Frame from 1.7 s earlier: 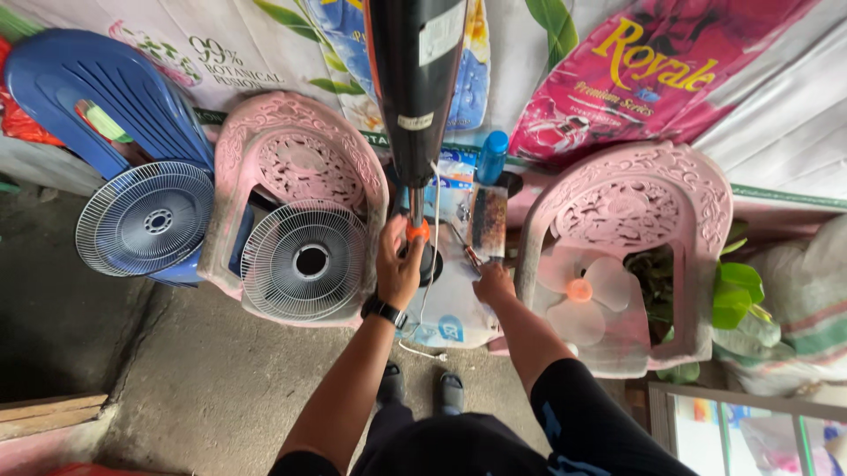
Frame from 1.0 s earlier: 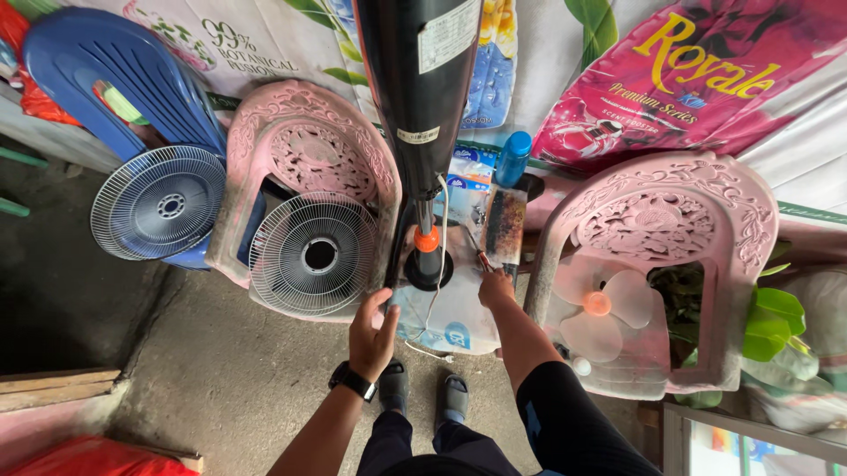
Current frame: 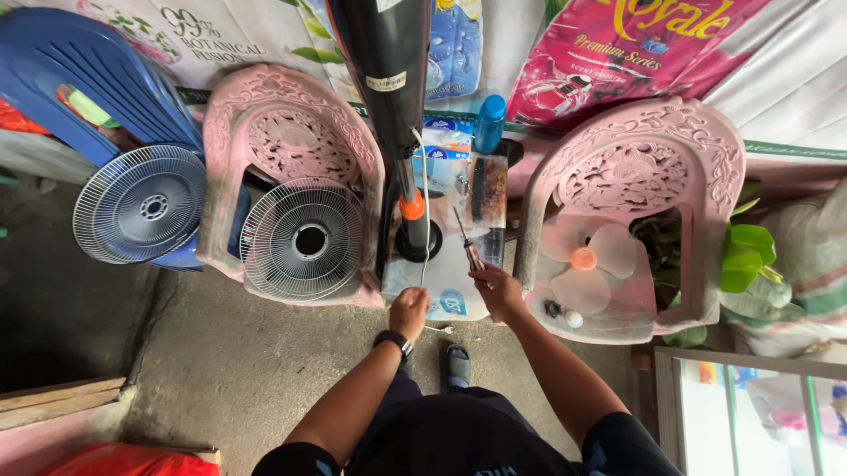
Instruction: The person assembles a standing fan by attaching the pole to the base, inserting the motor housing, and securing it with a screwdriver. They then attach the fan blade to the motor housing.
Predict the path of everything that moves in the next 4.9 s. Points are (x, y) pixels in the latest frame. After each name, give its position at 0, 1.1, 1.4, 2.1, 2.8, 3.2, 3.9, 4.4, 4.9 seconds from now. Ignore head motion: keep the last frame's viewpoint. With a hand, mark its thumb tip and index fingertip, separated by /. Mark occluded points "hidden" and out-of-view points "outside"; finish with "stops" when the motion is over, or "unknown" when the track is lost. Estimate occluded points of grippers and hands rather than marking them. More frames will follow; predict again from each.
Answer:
screwdriver with stars-and-stripes handle: (470, 249) (356, 351) (318, 372) (349, 450) (343, 434) (342, 376) (353, 340) (357, 336) (362, 334)
left hand: (429, 285)/(430, 288) (232, 266)/(260, 260) (273, 373)/(288, 355) (321, 451)/(330, 437) (345, 449)/(341, 438) (344, 384)/(340, 380) (355, 345)/(352, 344) (358, 342)/(351, 346) (362, 342)/(356, 344)
right hand: (473, 280)/(470, 269) (384, 387)/(375, 355) (347, 384)/(350, 370) (365, 470)/(362, 450) (355, 429)/(355, 410) (400, 369)/(405, 369) (407, 328)/(406, 325) (403, 337)/(405, 332) (402, 338)/(402, 329)

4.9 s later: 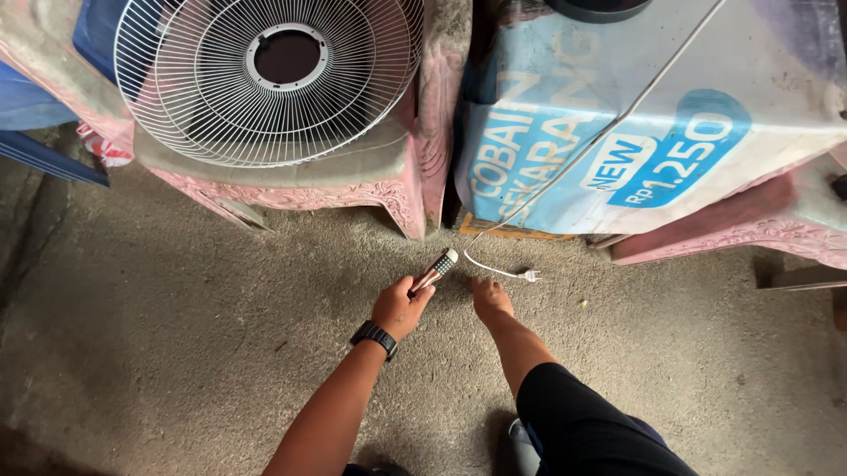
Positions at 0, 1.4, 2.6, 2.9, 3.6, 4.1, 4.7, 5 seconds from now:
screwdriver with stars-and-stripes handle: (431, 275) (603, 206) hidden hidden outside hidden hidden hidden
left hand: (433, 288)/(419, 294) (651, 242)/(596, 241) unknown
right hand: (480, 293)/(479, 279) (750, 209)/(752, 176) outside outside outside unknown

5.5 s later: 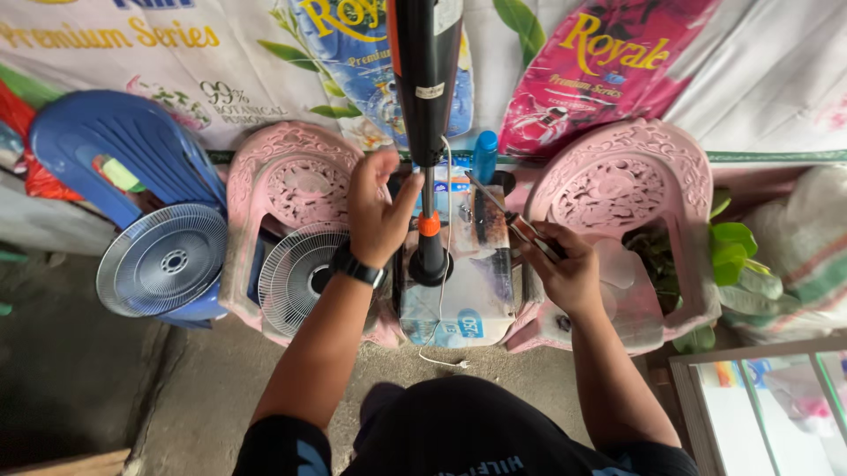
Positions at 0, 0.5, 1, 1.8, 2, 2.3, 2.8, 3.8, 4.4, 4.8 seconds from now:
screwdriver with stars-and-stripes handle: (520, 225) (514, 207) (507, 212) stops
black and orange standing fan body with pole: (427, 159) (428, 138) stops
left hand: (417, 179)/(395, 157) (455, 132)/(430, 96) (457, 139)/(438, 107) (456, 138)/(437, 110) (456, 138)/(437, 111) (456, 138)/(438, 115) (454, 135)/(439, 110) stops
right hand: (526, 246)/(530, 229) (519, 227)/(532, 203) (509, 230)/(521, 209) (515, 230)/(516, 205) (527, 242)/(540, 215) (545, 222)/(547, 204) (541, 231)/(565, 198) (540, 224)/(551, 208) (544, 225)/(561, 196) (531, 238)/(549, 207)

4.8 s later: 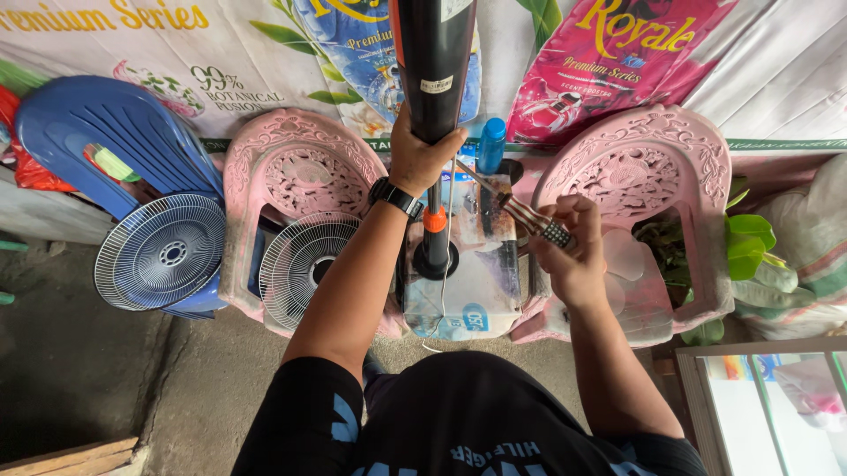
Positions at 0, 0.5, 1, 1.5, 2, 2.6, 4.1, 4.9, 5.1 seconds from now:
right hand: (540, 240)/(560, 208) (531, 234)/(558, 209) (537, 237)/(559, 211) (542, 222)/(561, 206) (540, 224)/(565, 197) (528, 228)/(533, 219) (520, 226)/(520, 195) (524, 212)/(509, 196) (525, 221)/(506, 210)

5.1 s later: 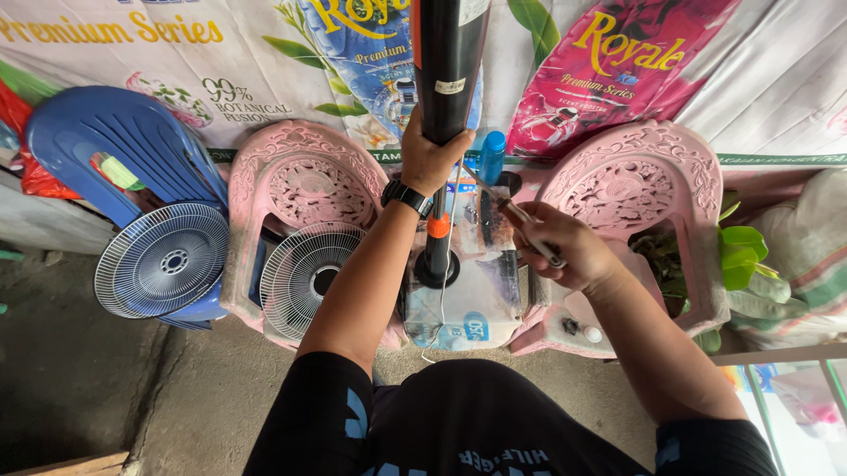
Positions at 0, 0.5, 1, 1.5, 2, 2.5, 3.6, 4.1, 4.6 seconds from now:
screwdriver with stars-and-stripes handle: (513, 213) (512, 219) (525, 201) (523, 211) (521, 207) (519, 208) (514, 212) (512, 216) (518, 245)
left hand: (469, 132)/(451, 109) (474, 131)/(454, 107) (479, 139)/(467, 121) (475, 141)/(465, 124) (476, 139)/(466, 125) (470, 136)/(457, 126) (468, 139)/(457, 128) (467, 138)/(457, 127) (462, 143)/(448, 124)
right hand: (529, 225)/(511, 215) (525, 215)/(509, 212) (536, 218)/(535, 197) (540, 212)/(526, 220) (525, 219)/(532, 201) (533, 201)/(523, 221) (522, 233)/(529, 222) (523, 207)/(499, 203) (521, 248)/(512, 247)

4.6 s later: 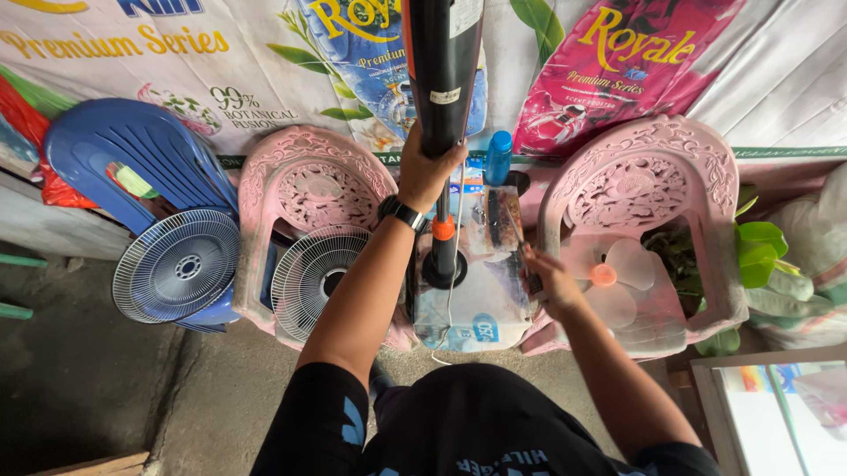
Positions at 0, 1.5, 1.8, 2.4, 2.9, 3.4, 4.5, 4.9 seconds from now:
screwdriver with stars-and-stripes handle: (525, 249) (502, 268) (502, 269) hidden hidden hidden hidden (509, 271)
black and orange standing fan body with pole: (442, 149) (464, 155) (462, 154) (465, 172) (460, 177) (458, 180) (449, 174) (475, 158)
left hand: (466, 149)/(451, 129) (495, 152)/(472, 129) (492, 152)/(470, 135) (503, 168)/(477, 140) (492, 166)/(482, 165) (488, 188)/(476, 194) (472, 186)/(457, 201) (491, 188)/(474, 194)
right hand: (528, 251)/(518, 251) (504, 286)/(503, 273) (499, 288)/(503, 273) (461, 234)/(467, 213) (435, 220)/(438, 212) (438, 244)/(440, 229) (432, 255)/(435, 234) (435, 270)/(434, 246)

